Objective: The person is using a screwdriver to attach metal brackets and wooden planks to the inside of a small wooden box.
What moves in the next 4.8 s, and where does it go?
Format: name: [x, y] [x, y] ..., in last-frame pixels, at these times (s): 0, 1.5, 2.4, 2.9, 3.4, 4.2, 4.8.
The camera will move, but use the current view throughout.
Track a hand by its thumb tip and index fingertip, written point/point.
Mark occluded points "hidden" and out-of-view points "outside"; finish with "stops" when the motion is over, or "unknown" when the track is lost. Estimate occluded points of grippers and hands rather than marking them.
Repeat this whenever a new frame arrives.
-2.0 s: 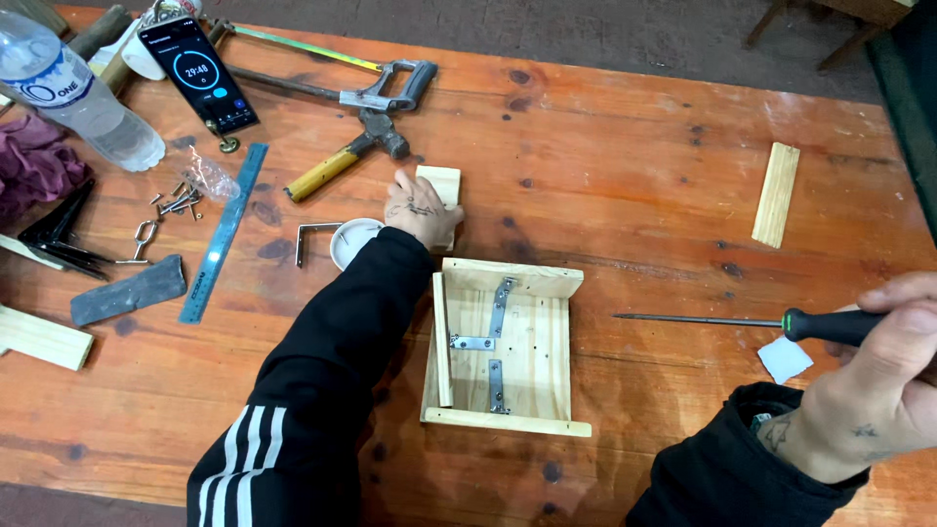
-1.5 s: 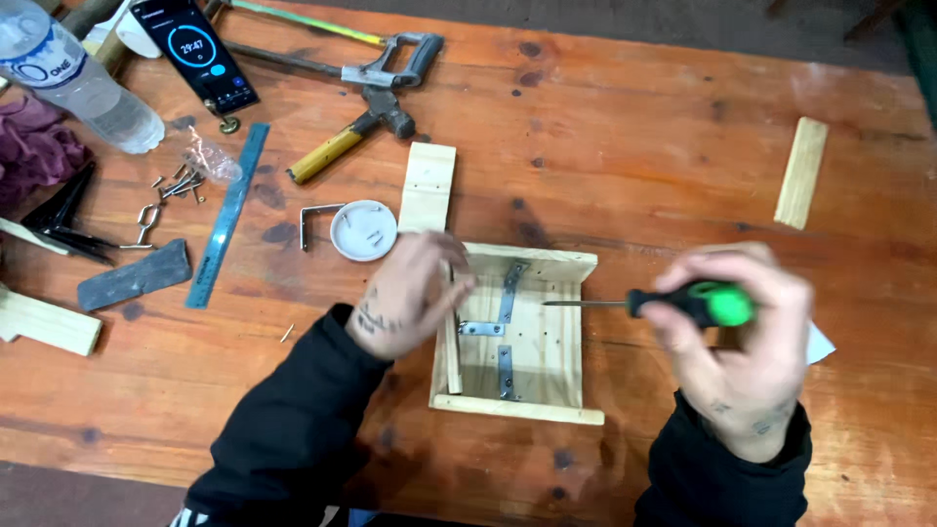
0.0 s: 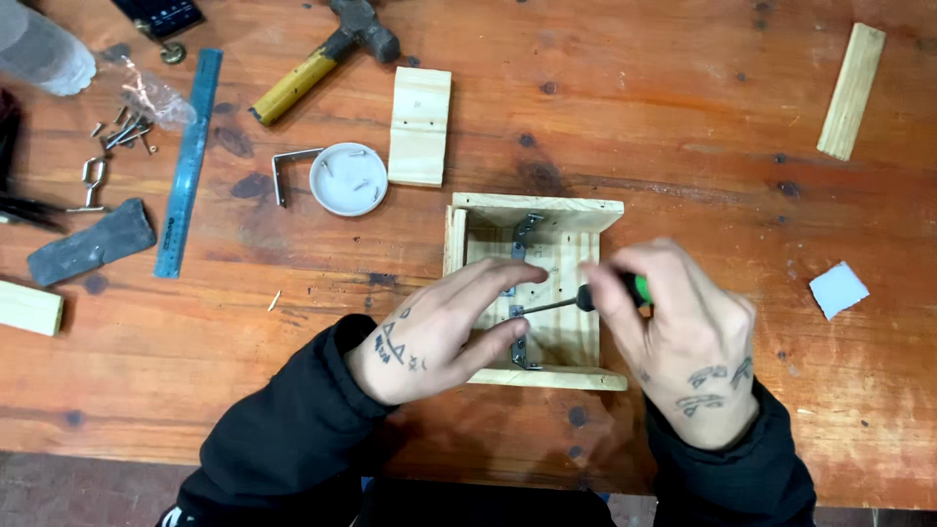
green and black screwdriver: [589, 297] [558, 300] [580, 278] [553, 298] [579, 292] [560, 310] [600, 291]
left hand: [524, 325]/[539, 275] [569, 313]/[550, 294] [564, 304]/[580, 261] [545, 299]/[534, 268] [575, 313]/[540, 293] [562, 327]/[569, 296] [560, 312]/[538, 301]
right hand: [570, 282]/[612, 269] [561, 320]/[551, 255] [604, 259]/[580, 221] [542, 295]/[550, 246] [571, 294]/[564, 241] [548, 340]/[552, 278] [560, 307]/[555, 287]

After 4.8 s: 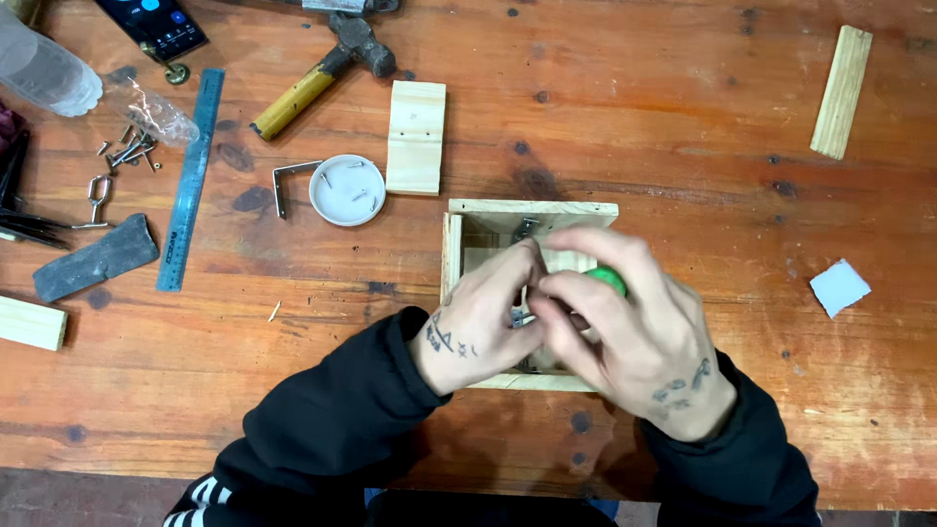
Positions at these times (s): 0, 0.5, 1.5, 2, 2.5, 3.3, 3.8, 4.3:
green and black screwdriver: [593, 285] [552, 311] [567, 309] [564, 317] [560, 326] [572, 313] [668, 290] [667, 287]
left hand: [556, 312]/[534, 300] [563, 312]/[533, 301] [564, 328]/[576, 289] [548, 315]/[563, 290] [575, 338]/[565, 282] [515, 308]/[521, 309] [504, 288]/[498, 314] [515, 309]/[506, 300]
right hand: [554, 303]/[548, 282] [555, 301]/[543, 277] [555, 302]/[561, 280] [546, 309]/[544, 281] [565, 333]/[531, 295] [584, 323]/[572, 284] [705, 294]/[749, 251] [699, 283]/[742, 240]

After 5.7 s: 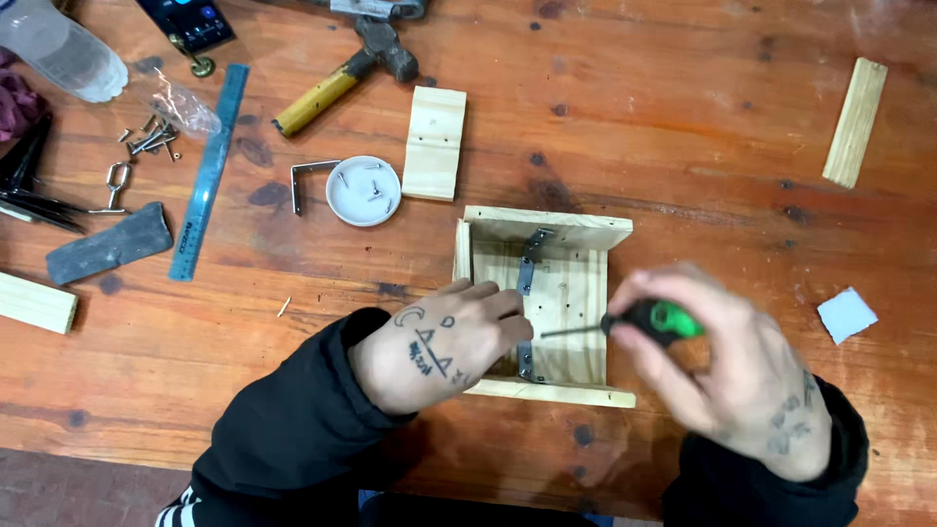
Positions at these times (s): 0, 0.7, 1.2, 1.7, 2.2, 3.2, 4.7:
green and black screwdriver: [622, 324] [604, 341] [600, 339] [606, 380] [591, 338] [585, 342] [586, 357]
left hand: [506, 340]/[524, 339] [506, 341]/[502, 353] [514, 344]/[506, 347] [580, 385]/[562, 371] [592, 361]/[555, 328] [593, 355]/[560, 323] [572, 370]/[597, 313]
right hand: [618, 338]/[631, 269] [608, 365]/[602, 315] [592, 354]/[609, 314] [593, 389]/[564, 358] [578, 365]/[587, 300] [584, 355]/[578, 312] [563, 385]/[560, 314]

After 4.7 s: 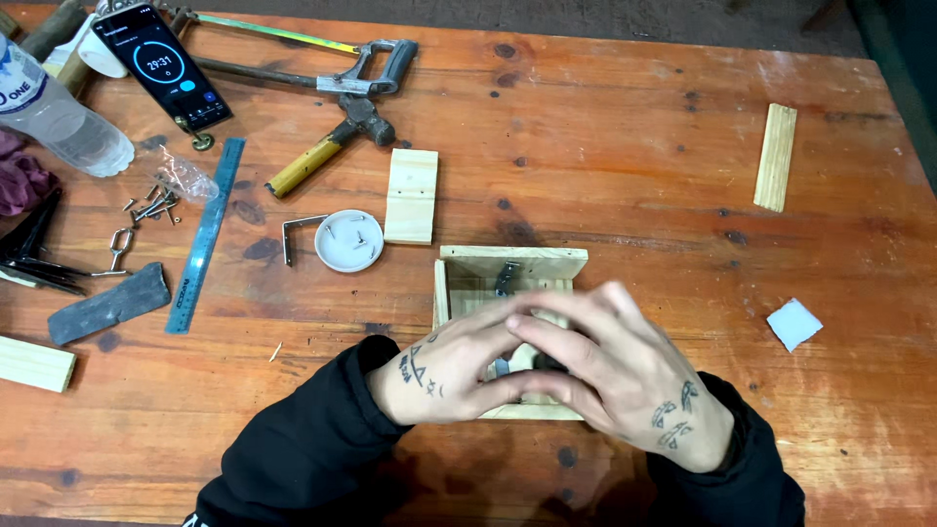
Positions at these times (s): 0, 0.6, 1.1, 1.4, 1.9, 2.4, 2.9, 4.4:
green and black screwdriver: [546, 363] [560, 340] [546, 370] [556, 379] [553, 386] [561, 381] [628, 372] [670, 429]
left hand: [540, 381]/[558, 329] [552, 380]/[543, 359] [549, 388]/[551, 363] [559, 397]/[557, 369] [549, 411]/[577, 389] [538, 376]/[549, 374] [516, 368]/[536, 368] [367, 238]/[355, 224]
right hand: [530, 392]/[520, 327] [538, 400]/[529, 360] [549, 387]/[516, 350] [569, 383]/[532, 365] [550, 421]/[521, 404] [548, 404]/[528, 394] [651, 395]/[661, 362] [524, 427]/[532, 414]

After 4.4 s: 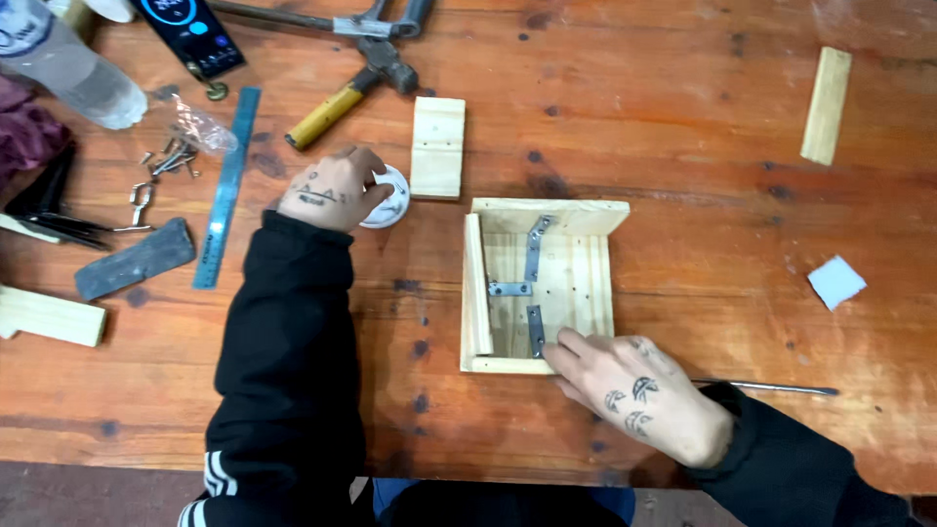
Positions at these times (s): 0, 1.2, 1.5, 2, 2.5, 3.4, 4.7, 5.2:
green and black screwdriver: [710, 382] [670, 337] [668, 335] [671, 295] [668, 290] [632, 265] [634, 286] [643, 289]
wooden plank with metal bracket: [539, 365] [588, 325] [587, 321] [574, 312] stops
left hand: [389, 194]/[376, 179] [563, 352]/[560, 340] [569, 365]/[558, 358] [585, 385]/[597, 353] [590, 380]/[592, 346] [581, 376]/[586, 349] stops
right hand: [557, 381]/[565, 369] [613, 335]/[596, 340] [644, 338]/[636, 313] [664, 308]/[722, 274] [667, 299]/[718, 277] [623, 249]/[626, 217] [619, 298]/[648, 255] [638, 285]/[659, 256]

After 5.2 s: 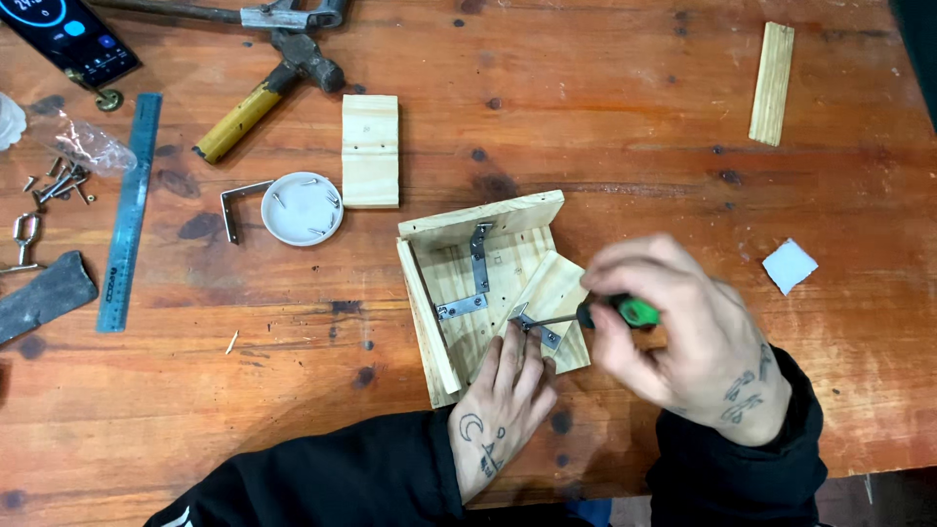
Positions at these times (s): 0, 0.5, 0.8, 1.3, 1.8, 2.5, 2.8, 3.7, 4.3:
green and black screwdriver: [591, 313] [579, 317] [585, 313] [595, 285] [603, 295] [593, 303] [599, 280] [642, 292] [620, 285]
small metal screw: [524, 324] [527, 324] [527, 321] [526, 323] [524, 319] [525, 321] [525, 323] [518, 317] [565, 289]
left hand: [545, 387]/[544, 364] [543, 390]/[553, 355] [541, 390]/[556, 346] stops
right hand: [587, 308]/[606, 277] [579, 317]/[585, 292] [592, 320]/[593, 296] [609, 285]/[609, 252] [619, 272]/[617, 251] [615, 315]/[603, 269] [603, 274]/[622, 243] [519, 328]/[547, 324] [585, 316]/[578, 304]

